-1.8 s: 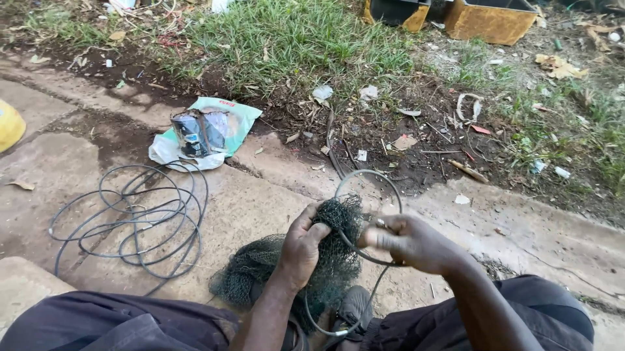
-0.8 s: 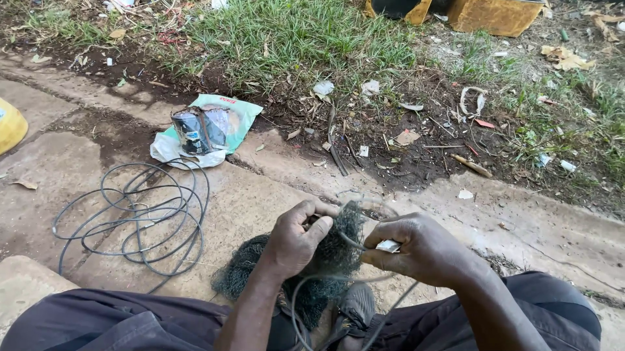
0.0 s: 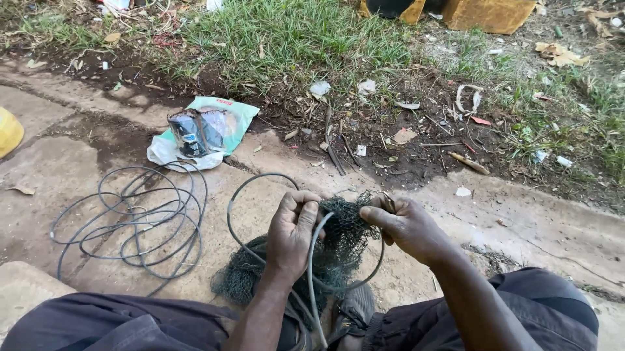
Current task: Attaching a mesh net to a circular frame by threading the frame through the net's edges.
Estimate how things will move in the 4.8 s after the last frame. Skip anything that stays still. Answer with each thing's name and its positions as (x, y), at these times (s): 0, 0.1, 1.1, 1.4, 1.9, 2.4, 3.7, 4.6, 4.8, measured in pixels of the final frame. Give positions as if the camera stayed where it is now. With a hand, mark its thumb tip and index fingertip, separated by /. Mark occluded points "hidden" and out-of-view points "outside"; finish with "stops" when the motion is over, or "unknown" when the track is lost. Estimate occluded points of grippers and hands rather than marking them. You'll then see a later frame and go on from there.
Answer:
dark green mesh net: (340, 244) (342, 249) (342, 249) (329, 243) (325, 264) (334, 248) (255, 270) (330, 229) (324, 233)
gray looped cable frame: (314, 239) (319, 244) (333, 279) (343, 263) (339, 278) (347, 226) (310, 180) (302, 164) (304, 168)
small metal blade: (388, 202) (389, 202) (379, 209) (390, 207) (357, 229) (374, 234) (397, 188) (382, 181) (372, 186)
left hand: (312, 202)/(317, 201) (310, 209)/(318, 206) (341, 236)/(333, 211) (311, 226)/(319, 209) (330, 215)/(309, 203) (329, 214)/(326, 206) (349, 202)/(344, 214) (332, 206)/(334, 198) (325, 216)/(328, 191)
right hand: (363, 212)/(368, 222) (360, 213)/(368, 222) (350, 220)/(352, 229) (358, 214)/(368, 224) (334, 233)/(333, 224) (340, 233)/(344, 250) (361, 189)/(362, 204) (352, 178)/(355, 196) (337, 181)/(333, 196)

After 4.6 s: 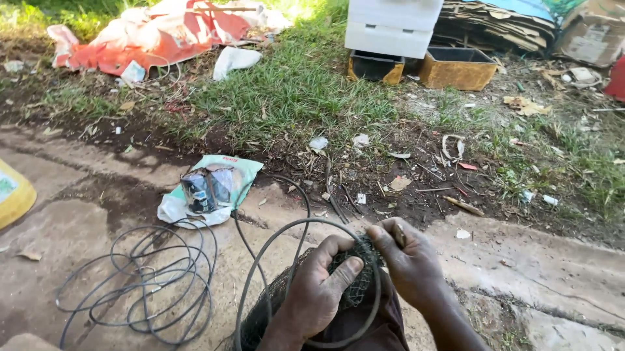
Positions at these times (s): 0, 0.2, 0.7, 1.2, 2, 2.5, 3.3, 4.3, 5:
dark green mesh net: (357, 283) (352, 287) (349, 299) (355, 282) (341, 272) (345, 272) (339, 274) (333, 273) (329, 269)
gray looped cable frame: (327, 222) (329, 226) (327, 245) (324, 239) (317, 237) (316, 237) (317, 242) (309, 239) (304, 235)
small metal blade: (399, 235) (391, 240) (392, 252) (386, 257) (363, 261) (366, 262) (365, 269) (356, 266) (353, 268)
left hand: (359, 261)/(359, 253) (353, 271)/(352, 247) (358, 287)/(363, 252) (357, 271)/(355, 235) (340, 270)/(326, 244) (348, 277)/(356, 248) (351, 281)/(349, 253) (347, 278)/(337, 253) (340, 278)/(327, 246)
right hand: (372, 233)/(376, 250) (359, 237)/(357, 251) (361, 257)/(352, 257) (399, 266)/(380, 243) (365, 277)/(366, 263) (371, 278)/(373, 259) (375, 286)/(374, 266) (358, 283)/(361, 264) (354, 288)/(357, 264)

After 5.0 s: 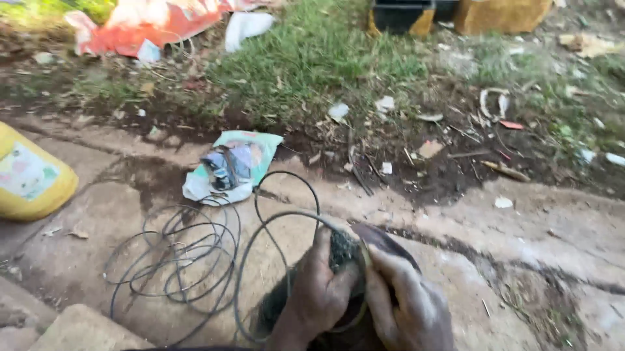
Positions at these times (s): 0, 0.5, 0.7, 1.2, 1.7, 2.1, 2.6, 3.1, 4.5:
dark green mesh net: (342, 252) (345, 259) (346, 252) (340, 255) (344, 264) (347, 270) (350, 263) stops
small metal blade: (365, 253) (364, 250) (363, 241) (363, 255) (361, 256) (357, 245) (360, 240) (365, 255) (363, 247)
left hand: (353, 262)/(340, 227) (357, 266)/(352, 241) (355, 264)/(334, 222) (363, 261)/(366, 236) (363, 266)/(359, 232) (358, 280)/(357, 234) (354, 283)/(342, 242) (354, 273)/(345, 235) (352, 268)/(355, 249)
right hand: (367, 275)/(370, 248) (363, 270)/(368, 243) (363, 260)/(366, 234) (370, 275)/(373, 251) (366, 276)/(369, 251) (357, 269)/(362, 245) (364, 260)/(367, 237) (366, 277)/(373, 255) (367, 268)/(368, 243)

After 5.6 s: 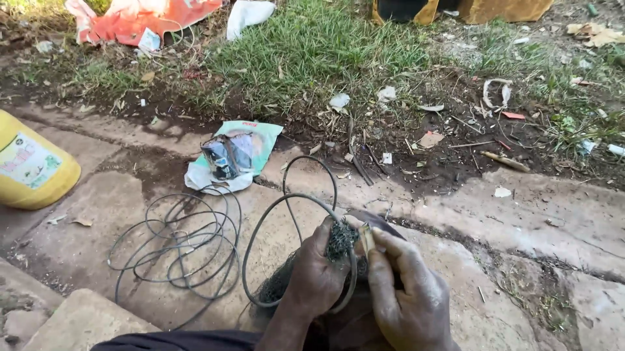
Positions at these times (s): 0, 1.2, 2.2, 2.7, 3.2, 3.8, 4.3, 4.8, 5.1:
dark green mesh net: (340, 242) (350, 245) (343, 245) (347, 252) (344, 253) (343, 255) (349, 250) (341, 247) (340, 244)
small metal blade: (366, 239) (359, 226) (360, 241) (357, 230) (357, 237) (355, 233) (362, 237) (379, 220) (365, 229)
left hand: (362, 245)/(357, 217) (357, 252)/(348, 228) (349, 254)/(339, 220) (341, 269)/(352, 223) (340, 263)/(346, 226) (339, 265)/(345, 225) (344, 263)/(348, 233) (348, 257)/(364, 216) (343, 253)/(327, 229)
right hand: (370, 255)/(375, 233) (361, 246)/(364, 224) (361, 259)/(366, 235) (361, 247)/(364, 228) (360, 257)/(360, 233) (358, 248)/(357, 226) (366, 254)/(366, 234) (388, 237)/(382, 218) (370, 251)/(370, 220)

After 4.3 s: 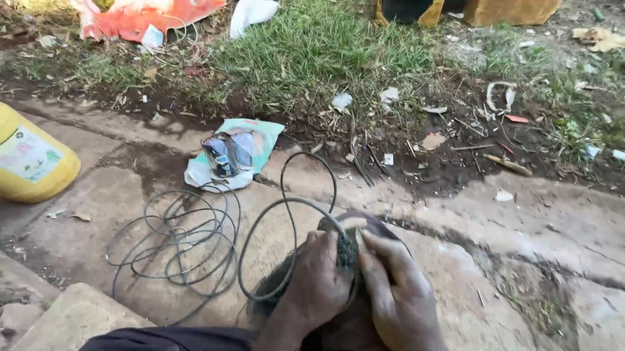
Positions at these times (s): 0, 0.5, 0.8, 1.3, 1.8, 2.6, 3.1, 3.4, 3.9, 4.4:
gray looped cable frame: (314, 205) (312, 209) (312, 212) (313, 221) (313, 217) (314, 215) (309, 212) (310, 212) (312, 216) (318, 220)
small metal blade: (359, 240) (377, 223) (362, 232) (361, 240) (351, 236) (359, 234) (359, 235) (361, 232) (361, 237) (388, 240)
left hand: (341, 266)/(345, 236) (344, 261)/(362, 219) (340, 256)/(325, 231) (354, 258)/(348, 224) (350, 259)/(352, 228) (358, 262)/(355, 242) (353, 256)/(344, 238) (358, 252)/(350, 239) (354, 258)/(343, 252) (344, 260)/(322, 231)
right hand: (364, 258)/(364, 238) (386, 240)/(380, 221) (367, 255)/(368, 223) (360, 259)/(367, 228) (355, 258)/(356, 232) (365, 253)/(363, 228) (367, 258)/(367, 233) (367, 254)/(366, 230) (367, 262)/(366, 235) (392, 264)/(399, 221)

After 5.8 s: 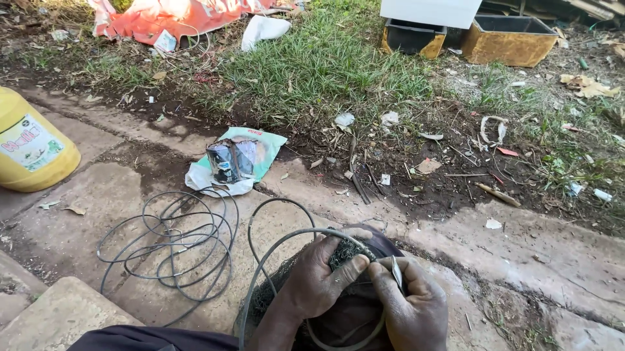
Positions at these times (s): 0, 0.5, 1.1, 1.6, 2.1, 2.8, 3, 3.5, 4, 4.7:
dark green mesh net: (345, 256) (340, 257) (338, 258) (338, 262) (336, 260) (338, 266) (337, 271) (337, 274) (328, 258) (315, 259)
gray looped cable frame: (322, 231) (319, 228) (316, 225) (316, 225) (313, 225) (315, 225) (313, 223) (313, 222) (311, 225) (332, 215)
small metal blade: (396, 272) (378, 260) (368, 254) (366, 252) (361, 251) (357, 250) (356, 247) (356, 244) (365, 256) (400, 277)
left hand: (364, 257)/(369, 235) (357, 260)/(350, 254) (356, 259)/(360, 241) (353, 261)/(360, 237) (352, 260)/(361, 238) (348, 256)/(356, 245) (348, 254)/(359, 241) (348, 257)/(352, 256) (338, 258)/(351, 239) (327, 249)/(323, 241)
right hand: (376, 268)/(374, 270) (384, 266)/(375, 265) (377, 267)/(373, 249) (370, 269)/(370, 251) (365, 268)/(363, 249) (360, 267)/(360, 251) (358, 264)/(359, 245) (360, 260)/(361, 243) (380, 268)/(379, 232) (374, 261)/(379, 287)

